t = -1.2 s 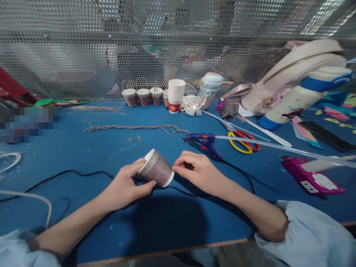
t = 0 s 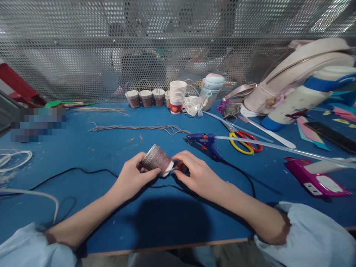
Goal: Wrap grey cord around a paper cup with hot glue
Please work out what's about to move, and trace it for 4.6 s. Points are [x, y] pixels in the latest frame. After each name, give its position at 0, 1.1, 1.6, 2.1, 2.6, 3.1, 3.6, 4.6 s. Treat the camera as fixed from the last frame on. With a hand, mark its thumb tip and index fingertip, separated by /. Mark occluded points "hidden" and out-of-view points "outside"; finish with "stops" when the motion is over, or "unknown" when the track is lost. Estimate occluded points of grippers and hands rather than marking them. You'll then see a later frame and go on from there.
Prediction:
cord-wrapped paper cup: [158, 160] [152, 155] [152, 153] [149, 150] [143, 148] [145, 150] stops
blue hot glue gun: [203, 141] [203, 141] [203, 139] [198, 146] [182, 156] [180, 166] [178, 168] [179, 171]
grey cord: [174, 170] [181, 174] [170, 180] stops
left hand: [160, 169]/[154, 166] [156, 161]/[153, 155] [154, 161]/[151, 158] [152, 158]/[151, 156] [148, 154]/[148, 146] [149, 157]/[147, 154] stops
right hand: [177, 169]/[171, 163] [193, 167]/[189, 168] [206, 147]/[212, 148] [195, 153]/[196, 151] [179, 160]/[186, 164] [178, 169]/[183, 172] [178, 168]/[184, 174] [180, 172]/[184, 175]

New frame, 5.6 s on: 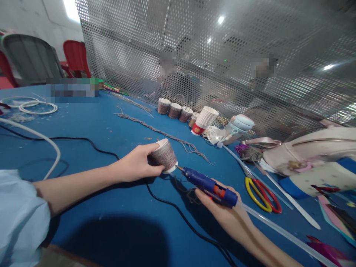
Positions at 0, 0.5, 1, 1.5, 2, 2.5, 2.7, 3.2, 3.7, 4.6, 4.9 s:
cord-wrapped paper cup: [164, 155] [165, 157] [164, 157] [164, 158] [166, 157] [166, 156] [165, 153] [171, 161] [169, 164] [171, 176] [172, 176]
blue hot glue gun: [211, 187] [211, 187] [212, 186] [213, 180] [218, 171] [207, 166] [208, 166] [211, 168] stops
grey cord: [190, 195] [190, 195] [190, 195] [190, 195] [190, 195] [190, 195] [190, 195] [190, 195] [183, 189] [189, 191] [191, 190]
left hand: [163, 167]/[166, 161] [163, 168]/[168, 161] [162, 168]/[169, 162] [162, 169]/[169, 161] [164, 168]/[168, 160] [166, 168]/[168, 161] [166, 165]/[168, 157] [172, 175]/[170, 167] [171, 176]/[167, 172] [175, 187]/[174, 180] [176, 189]/[175, 183]
right hand: [196, 188]/[202, 200] [197, 189]/[204, 201] [199, 188]/[200, 198] [201, 184]/[218, 209] [206, 173]/[210, 191] [201, 170]/[199, 168] [214, 178]/[216, 177] [178, 186]/[184, 169] [182, 188]/[182, 193] [189, 188]/[185, 191] [190, 190]/[186, 192]

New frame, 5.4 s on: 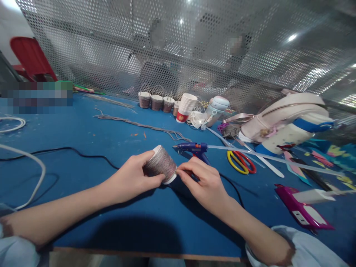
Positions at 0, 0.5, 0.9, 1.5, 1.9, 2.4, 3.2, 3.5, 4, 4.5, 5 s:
cord-wrapped paper cup: [161, 165] [162, 165] [162, 165] [162, 165] [162, 165] [162, 167] [164, 158] [162, 161] [161, 163] stops
grey cord: [177, 170] [179, 170] [179, 171] [180, 172] [181, 174] [181, 175] [178, 175] [176, 178] stops
left hand: [165, 175]/[162, 171] [163, 177]/[162, 173] [162, 177]/[164, 172] [161, 176]/[163, 171] [161, 172]/[160, 172] [160, 175]/[160, 177] [155, 165]/[162, 155] [163, 171]/[161, 165] [163, 171]/[160, 168] [164, 172]/[159, 169] [165, 174]/[161, 170]
right hand: [180, 170]/[177, 175] [181, 169]/[179, 173] [181, 169]/[179, 174] [180, 169]/[179, 175] [182, 173]/[178, 176] [179, 174]/[179, 179] [177, 174]/[175, 160] [175, 176]/[174, 165] [176, 175]/[172, 179] [178, 173]/[174, 178] [177, 173]/[176, 179]

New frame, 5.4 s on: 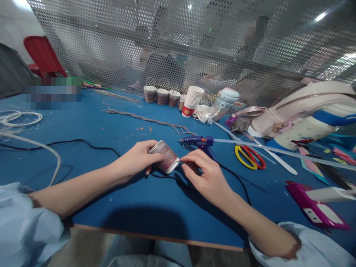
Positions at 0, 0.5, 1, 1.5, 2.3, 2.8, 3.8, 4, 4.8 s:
cord-wrapped paper cup: [165, 156] [162, 156] [160, 146] [158, 138] [160, 143] [158, 142] [159, 143] stops
blue hot glue gun: [201, 142] [201, 142] [201, 142] [201, 142] [202, 146] [201, 164] [197, 170] [198, 169] [203, 166]
left hand: [166, 156]/[165, 157] [166, 151]/[162, 155] [162, 151]/[163, 150] [156, 148]/[160, 141] [165, 151]/[165, 148] [162, 149]/[160, 147] [164, 150]/[162, 147] [164, 150]/[162, 147] [165, 153]/[165, 149]
right hand: [185, 164]/[179, 162] [183, 167]/[179, 163] [181, 170]/[178, 163] [208, 168]/[211, 176] [197, 152]/[198, 156] [190, 167]/[194, 172] [187, 172]/[193, 177] [188, 171]/[192, 174] [192, 168]/[196, 173]

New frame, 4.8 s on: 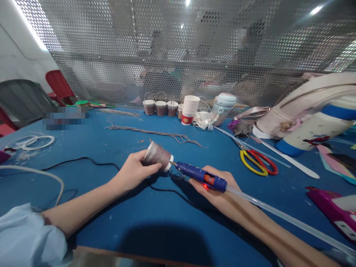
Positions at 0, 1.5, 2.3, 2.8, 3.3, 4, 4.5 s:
blue hot glue gun: [201, 177] [204, 178] [208, 173] [216, 157] [208, 156] stops
grey cord: [180, 178] [180, 178] [180, 178] [180, 178] [180, 178] [180, 178] [170, 173]
right hand: [191, 179]/[197, 184] [193, 182]/[202, 189] [195, 178]/[205, 185] [204, 161]/[209, 175] [204, 160]/[206, 164] [168, 173]/[172, 159] [174, 173]/[172, 176]

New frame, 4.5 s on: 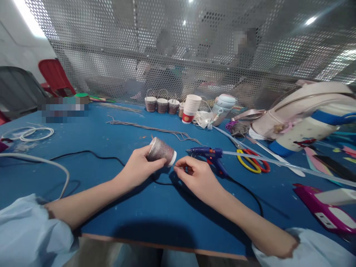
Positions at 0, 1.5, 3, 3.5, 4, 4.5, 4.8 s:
cord-wrapped paper cup: [162, 151] [166, 162] [168, 163] stops
grey cord: [175, 168] [180, 165] [184, 165] [184, 165] [184, 165] [183, 166] [194, 177]
left hand: [166, 160]/[167, 157] [172, 168]/[174, 166] [171, 172]/[173, 169] [170, 172]/[172, 170] [170, 173]/[170, 171] [169, 174]/[172, 171] [169, 176]/[173, 173]
right hand: [177, 168]/[175, 171] [182, 164]/[180, 168] [185, 163]/[184, 168] [184, 163]/[185, 168] [186, 163]/[185, 168] [185, 164]/[185, 169] [191, 164]/[182, 160]

